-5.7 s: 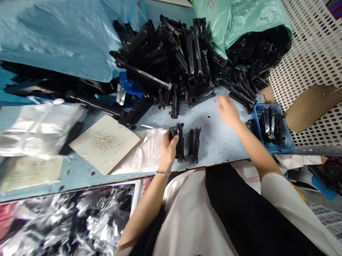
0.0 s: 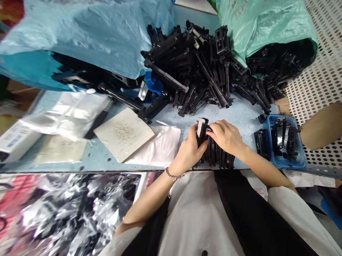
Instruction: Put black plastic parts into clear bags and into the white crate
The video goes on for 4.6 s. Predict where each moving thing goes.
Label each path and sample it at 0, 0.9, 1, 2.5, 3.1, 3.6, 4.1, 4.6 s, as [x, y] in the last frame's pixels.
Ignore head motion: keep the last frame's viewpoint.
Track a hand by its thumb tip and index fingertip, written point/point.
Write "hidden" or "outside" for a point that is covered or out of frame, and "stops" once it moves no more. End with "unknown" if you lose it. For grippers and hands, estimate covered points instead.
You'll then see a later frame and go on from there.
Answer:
black plastic part: [202, 134] [203, 151] [203, 150] [183, 144] [195, 140] [188, 138] [176, 133] [173, 149]
clear plastic bag: hidden hidden hidden hidden [165, 148] [166, 144] [161, 148] [158, 144]
left hand: [206, 142]/[199, 125] [204, 161]/[199, 138] [203, 160]/[199, 138] [190, 147]/[183, 139] unknown
right hand: [209, 132]/[211, 131] [207, 141]/[211, 152] [209, 139]/[210, 153] [209, 154]/[212, 149] [202, 154]/[200, 141] [192, 149]/[189, 150] [178, 139]/[177, 141] [180, 144]/[174, 159]

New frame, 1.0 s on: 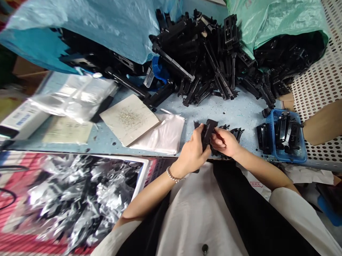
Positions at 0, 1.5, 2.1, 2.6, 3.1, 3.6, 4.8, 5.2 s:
black plastic part: [208, 120] [208, 120] [208, 120] [208, 120] [208, 120] [208, 120] [208, 120] [199, 124]
black plastic part: [207, 137] [187, 132] [199, 129] [192, 126] [181, 121] [177, 137] hidden hidden
clear plastic bag: hidden hidden [169, 134] [170, 132] [166, 134] [163, 129] hidden hidden
left hand: [207, 147]/[203, 126] [194, 135]/[187, 128] unknown
right hand: [214, 127]/[213, 142] [213, 143]/[215, 139] [205, 142]/[204, 130] [196, 136]/[193, 138] [183, 127]/[181, 129] [184, 132]/[178, 146] [200, 126]/[204, 119] [207, 133]/[205, 120]

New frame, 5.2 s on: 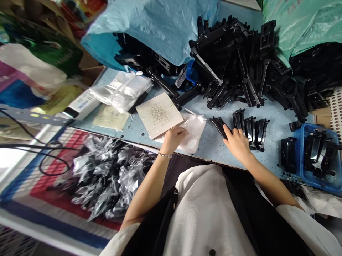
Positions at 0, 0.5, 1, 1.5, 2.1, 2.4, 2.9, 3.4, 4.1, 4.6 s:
black plastic part: [239, 122] [239, 122] [239, 122] [239, 122] [239, 122] [239, 122] [242, 130] [221, 136] [210, 129] [195, 136]
black plastic part: [220, 128] [201, 140] [201, 141] [203, 146] [214, 143] [211, 137] hidden hidden hidden hidden
clear plastic bag: [191, 132] [191, 131] [191, 129] [190, 131] [191, 130] [210, 134] hidden hidden hidden hidden
clear plastic bag: hidden hidden hidden hidden hidden hidden [187, 133] [193, 130] [191, 131] [195, 133]
left hand: [187, 132]/[185, 136] [179, 134]/[185, 126] [186, 144]/[190, 127] [192, 154]/[199, 140] [191, 148]/[198, 137] [208, 165]/[218, 154] unknown
right hand: [227, 138]/[227, 126] [205, 141]/[199, 147] [205, 140]/[199, 145] [209, 143]/[203, 150] [218, 139]/[207, 147] [213, 146]/[211, 143] [238, 124]/[226, 122] [230, 131]/[226, 132] [208, 140]/[206, 141] [199, 152]/[202, 153]

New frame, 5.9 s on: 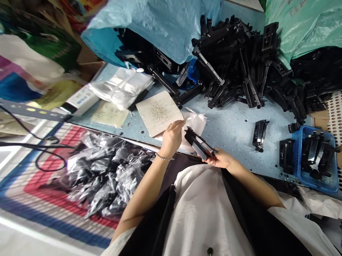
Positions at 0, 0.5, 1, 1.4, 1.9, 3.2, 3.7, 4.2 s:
black plastic part: [200, 144] [190, 138] [135, 167] hidden hidden hidden hidden hidden
black plastic part: [260, 135] [260, 135] [260, 135] [260, 135] [253, 139] [202, 139] [202, 143] [206, 141]
clear plastic bag: [192, 127] [189, 131] [136, 159] hidden hidden hidden hidden hidden
clear plastic bag: hidden hidden [185, 132] [185, 132] [192, 130] [191, 128] [192, 130] [204, 134]
left hand: [181, 129]/[188, 124] [204, 160]/[210, 145] [155, 181]/[162, 173] [138, 157]/[140, 155] [190, 131]/[191, 134] [180, 145]/[188, 129] [194, 149]/[193, 139] [207, 156]/[211, 145]
right hand: [203, 152]/[202, 154] [204, 151]/[204, 152] [192, 165]/[187, 157] [206, 154]/[202, 151] [258, 134]/[258, 128] [209, 139]/[206, 144] [209, 144]/[205, 150] [214, 141]/[212, 146]

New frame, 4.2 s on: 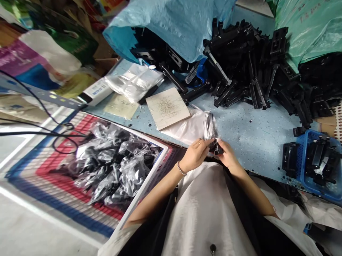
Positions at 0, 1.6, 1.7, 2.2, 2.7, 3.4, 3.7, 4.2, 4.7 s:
black plastic part: hidden [261, 93] [253, 103] [236, 135] [235, 139] [233, 147] stops
black plastic part: hidden hidden hidden [264, 101] [264, 101] [237, 123] [236, 126] [230, 130] [226, 142]
black plastic part: hidden hidden hidden [297, 77] [297, 77] [297, 77] [297, 77] [297, 77] [276, 85]
left hand: [211, 152]/[216, 141] [213, 136]/[213, 133] [234, 127]/[231, 119] [242, 135]/[234, 122] unknown
right hand: [218, 138]/[216, 143] [262, 102]/[263, 102] [253, 113]/[252, 116] [245, 127]/[246, 130] [231, 134]/[231, 141] [245, 126]/[244, 119] [245, 117]/[241, 119] [228, 139]/[224, 147] [267, 97]/[264, 100]

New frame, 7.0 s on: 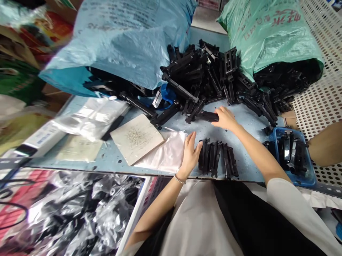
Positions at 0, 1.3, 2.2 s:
black plastic part: [204, 156] [215, 155] [215, 155]
black plastic part: [207, 116] [192, 149] [201, 153]
black plastic part: hidden [229, 89] [230, 120]
left hand: [202, 142]/[195, 131] [193, 146]/[190, 138] [209, 123]/[206, 118]
right hand: [212, 124]/[212, 116] [221, 106]/[222, 103] [236, 123]/[222, 131]

